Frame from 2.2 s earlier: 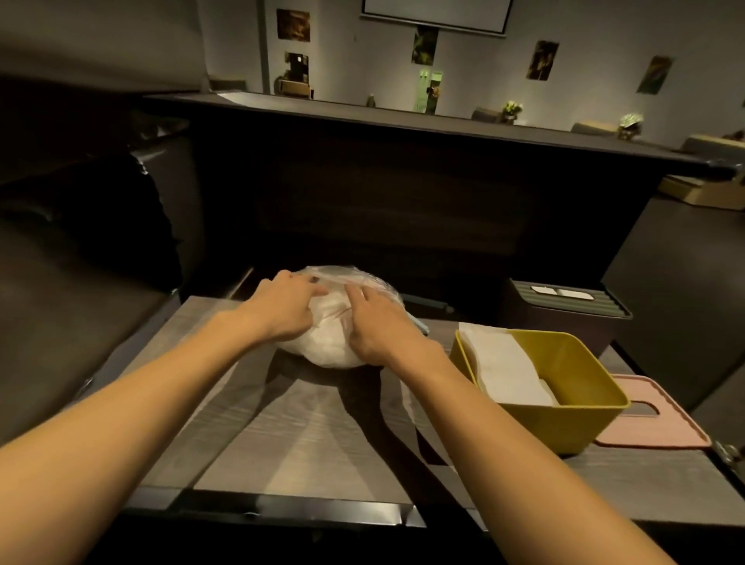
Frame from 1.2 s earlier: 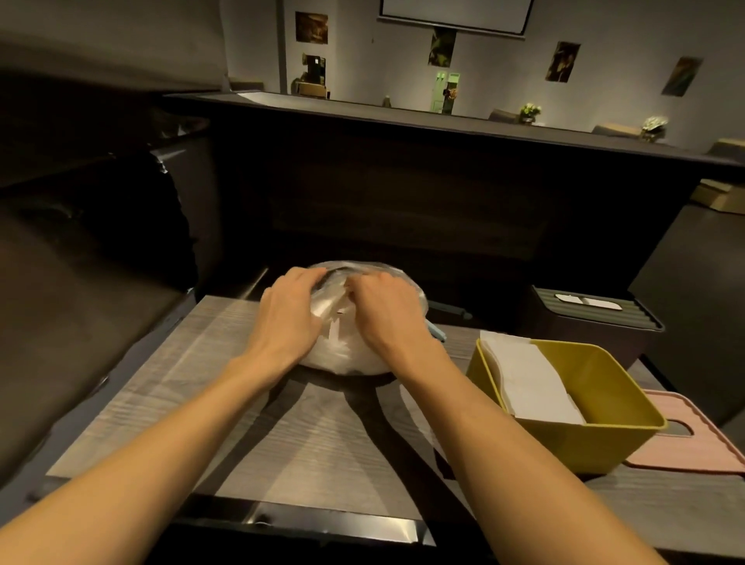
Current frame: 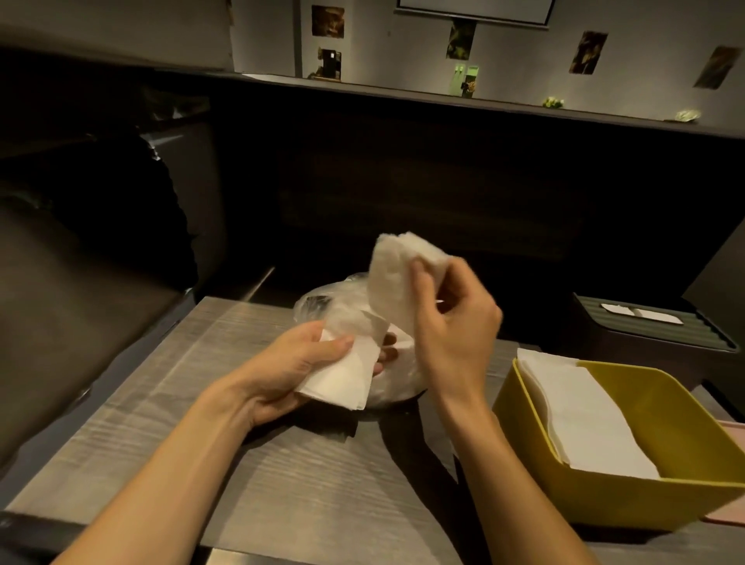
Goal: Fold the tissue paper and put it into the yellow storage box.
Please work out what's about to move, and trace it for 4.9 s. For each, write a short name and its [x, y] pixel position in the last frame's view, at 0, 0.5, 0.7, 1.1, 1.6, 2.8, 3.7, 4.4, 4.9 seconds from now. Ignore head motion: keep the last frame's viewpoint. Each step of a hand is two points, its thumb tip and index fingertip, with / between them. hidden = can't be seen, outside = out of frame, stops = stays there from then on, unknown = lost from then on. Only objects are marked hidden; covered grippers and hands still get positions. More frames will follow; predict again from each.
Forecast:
stack of white tissues: [347, 361] [353, 338] [335, 325] [313, 312] [308, 313] [342, 319] [351, 323] [335, 323] [370, 367]
left hand: [357, 340]/[372, 334] [331, 289]/[371, 295] [339, 310]/[354, 286] [320, 296]/[343, 280] [314, 299]/[333, 283] [323, 303]/[338, 288] [331, 302]/[348, 291] [324, 293]/[356, 287] [362, 343]/[371, 326]
right hand: [415, 266]/[411, 268] [375, 303]/[387, 268] [384, 290]/[385, 259] [370, 354]/[358, 301] [361, 352]/[371, 293] [384, 303]/[404, 261] [393, 286]/[420, 247] [382, 293]/[396, 262] [386, 409]/[393, 365]

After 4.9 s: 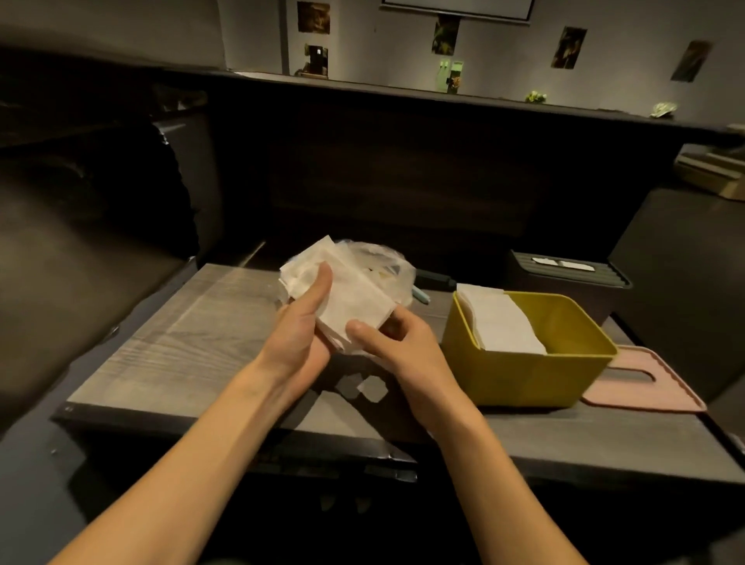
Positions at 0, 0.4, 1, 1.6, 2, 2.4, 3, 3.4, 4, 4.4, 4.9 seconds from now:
stack of white tissues: [340, 294] [357, 343] [363, 350] [362, 352] [364, 357] [364, 350] [490, 260] [564, 296] [536, 346] [529, 346] [545, 343]
left hand: [332, 270]/[342, 268] [345, 347]/[331, 300] [343, 365]/[329, 294] [348, 361]/[331, 299] [348, 366]/[327, 301] [342, 362]/[351, 338] [456, 265]/[467, 250] [555, 260]/[567, 232] [545, 301]/[561, 278] [538, 298]/[538, 289] [432, 245]/[433, 255]
right hand: [351, 320]/[359, 296] [386, 351]/[394, 318] [379, 370]/[401, 299] [382, 356]/[403, 307] [381, 360]/[388, 328] [389, 349]/[390, 329] [519, 266]/[526, 251] [595, 315]/[578, 290] [559, 349]/[547, 340] [548, 346]/[528, 321] [449, 238]/[442, 233]

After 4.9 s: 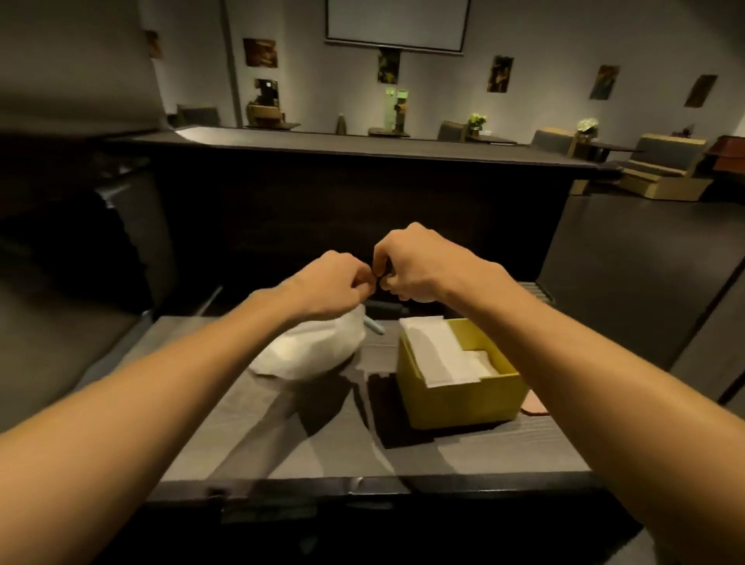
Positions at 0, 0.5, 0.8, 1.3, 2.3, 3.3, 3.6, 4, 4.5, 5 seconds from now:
stack of white tissues: hidden hidden [304, 339] [297, 338] [288, 340] [288, 351] [285, 354] [276, 350] [219, 318] [263, 341]
left hand: [369, 285]/[372, 293] [306, 369]/[309, 310] [307, 381]/[298, 307] [305, 339]/[300, 296] [293, 338]/[304, 327] [296, 346]/[302, 331] [296, 346]/[306, 334] [267, 310]/[290, 310] [203, 296]/[240, 285] [217, 290]/[288, 311]
right hand: [381, 279]/[375, 274] [315, 357]/[320, 324] [300, 357]/[305, 325] [295, 332]/[291, 301] [298, 301]/[296, 295] [311, 291]/[308, 284] [345, 275]/[341, 270] [282, 306]/[286, 282] [298, 314]/[291, 309] [280, 326]/[273, 334]

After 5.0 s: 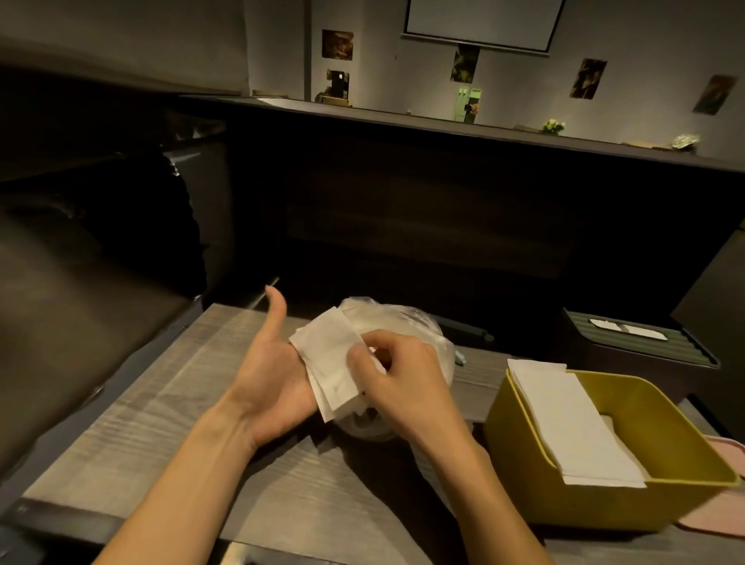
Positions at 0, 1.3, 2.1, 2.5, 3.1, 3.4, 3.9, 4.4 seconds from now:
stack of white tissues: [332, 362] [330, 360] [354, 364] [343, 358] [353, 357] [344, 369] [332, 376] [330, 373]
left hand: [287, 291]/[365, 326] [314, 319]/[354, 328] [332, 316]/[368, 322] [341, 323]/[359, 322] [321, 311]/[359, 316] [311, 300]/[371, 324] [332, 341]/[327, 313] [325, 337]/[321, 309]
right hand: [356, 346]/[344, 354] [387, 355]/[377, 343] [377, 325]/[380, 307] [353, 342]/[353, 335] [393, 326]/[397, 308] [369, 340]/[369, 318] [389, 356]/[384, 340] [394, 351]/[391, 333]

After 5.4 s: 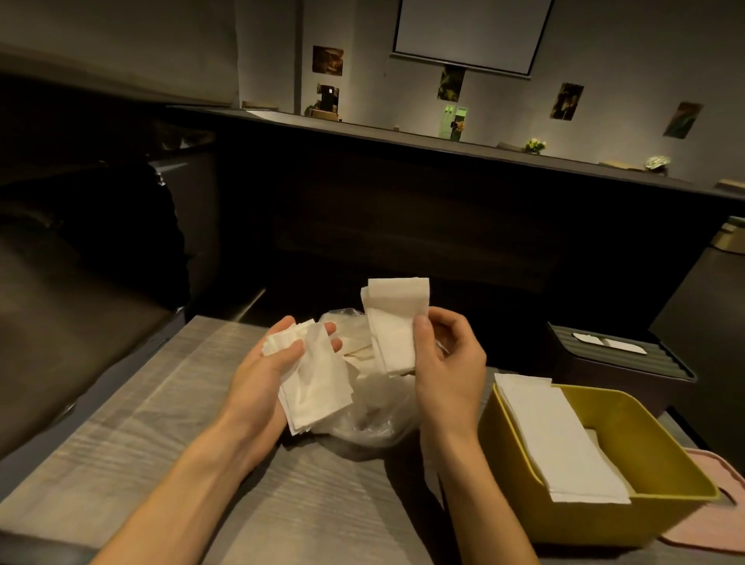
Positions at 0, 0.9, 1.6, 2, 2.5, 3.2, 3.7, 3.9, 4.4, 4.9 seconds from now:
stack of white tissues: [311, 379] [334, 382] [387, 473] [387, 477] [385, 466] [376, 466] [370, 460] [406, 427] [634, 403] [592, 447]
left hand: [306, 340]/[298, 313] [315, 346]/[317, 317] [362, 495]/[349, 383] [361, 484]/[383, 425] [354, 470]/[354, 384] [360, 472]/[333, 381] [351, 466]/[356, 409] [384, 430]/[402, 395] [611, 364]/[601, 310] [584, 385]/[578, 358]
right hand: [421, 316]/[424, 308] [352, 399]/[376, 344] [397, 498]/[438, 404] [385, 490]/[420, 406] [395, 489]/[437, 401] [385, 486]/[431, 398] [400, 461]/[408, 415] [452, 413]/[442, 377] [689, 420]/[676, 383] [632, 461]/[607, 433]

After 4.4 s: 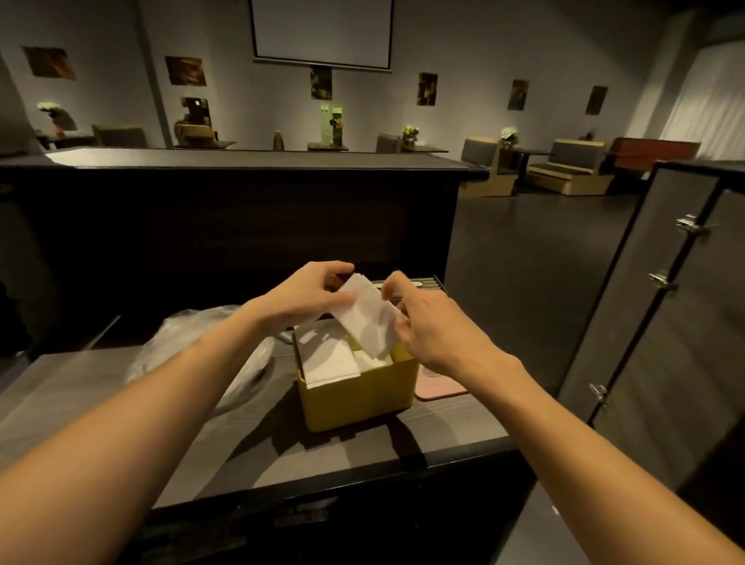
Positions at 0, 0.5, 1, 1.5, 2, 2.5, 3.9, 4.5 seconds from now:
stack of white tissues: [368, 315] [367, 353] stops
left hand: [355, 294]/[355, 261] [363, 315]/[365, 299] [358, 299]/[362, 288] [213, 323]/[223, 331] [174, 379]/[188, 312] [174, 378]/[160, 309] [170, 345]/[189, 317] [149, 318]/[176, 317]
right hand: [391, 315]/[381, 294] [385, 353]/[381, 343] [379, 355]/[372, 325] [218, 338]/[216, 335] [210, 371]/[218, 329] [195, 339]/[205, 326] [181, 334]/[181, 313] [206, 310]/[198, 291]

